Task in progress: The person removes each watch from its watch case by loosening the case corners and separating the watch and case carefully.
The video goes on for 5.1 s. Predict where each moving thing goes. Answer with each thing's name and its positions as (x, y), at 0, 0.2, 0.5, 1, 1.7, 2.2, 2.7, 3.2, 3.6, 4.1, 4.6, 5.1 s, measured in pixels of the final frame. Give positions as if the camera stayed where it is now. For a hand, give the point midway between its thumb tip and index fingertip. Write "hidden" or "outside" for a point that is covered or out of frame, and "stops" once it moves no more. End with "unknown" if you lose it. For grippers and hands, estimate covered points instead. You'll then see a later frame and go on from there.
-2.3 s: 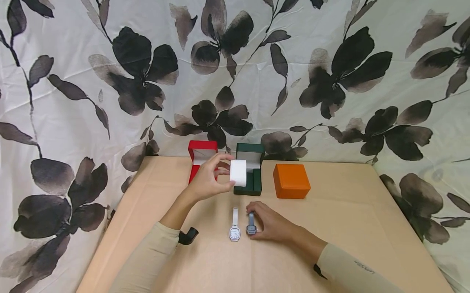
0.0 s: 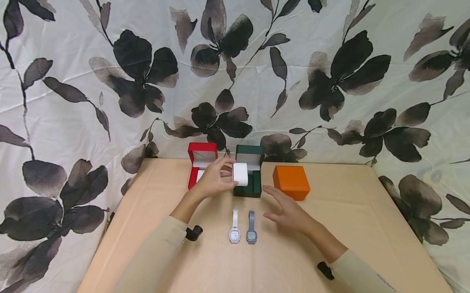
white watch cushion: (240, 174) (242, 174) (242, 176) (245, 176) (248, 177) (247, 181) stops
left hand: (242, 173) (243, 174) (245, 174) (248, 175) (251, 175) (251, 179) (250, 182) (251, 182) (254, 182) (264, 184) (275, 190) (284, 193)
right hand: (268, 202) (269, 198) (271, 197) (274, 197) (269, 190) (268, 193) (269, 193) (270, 194) (276, 193) (289, 190) (298, 182) (298, 182)

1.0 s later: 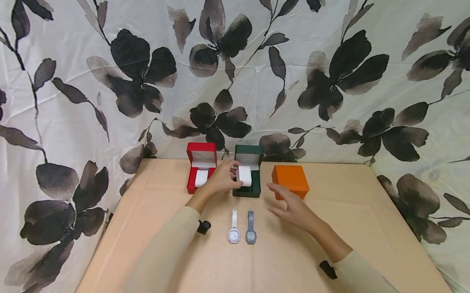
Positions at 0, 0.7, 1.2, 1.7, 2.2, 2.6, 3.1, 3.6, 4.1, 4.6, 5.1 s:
left hand: (247, 175) (250, 175) (251, 179) (250, 182) (250, 182) (253, 182) (263, 184) (274, 190) (284, 193) (286, 199) (285, 197)
right hand: (274, 197) (268, 190) (267, 193) (269, 193) (269, 194) (275, 193) (288, 190) (297, 182) (297, 182) (301, 186) (301, 187)

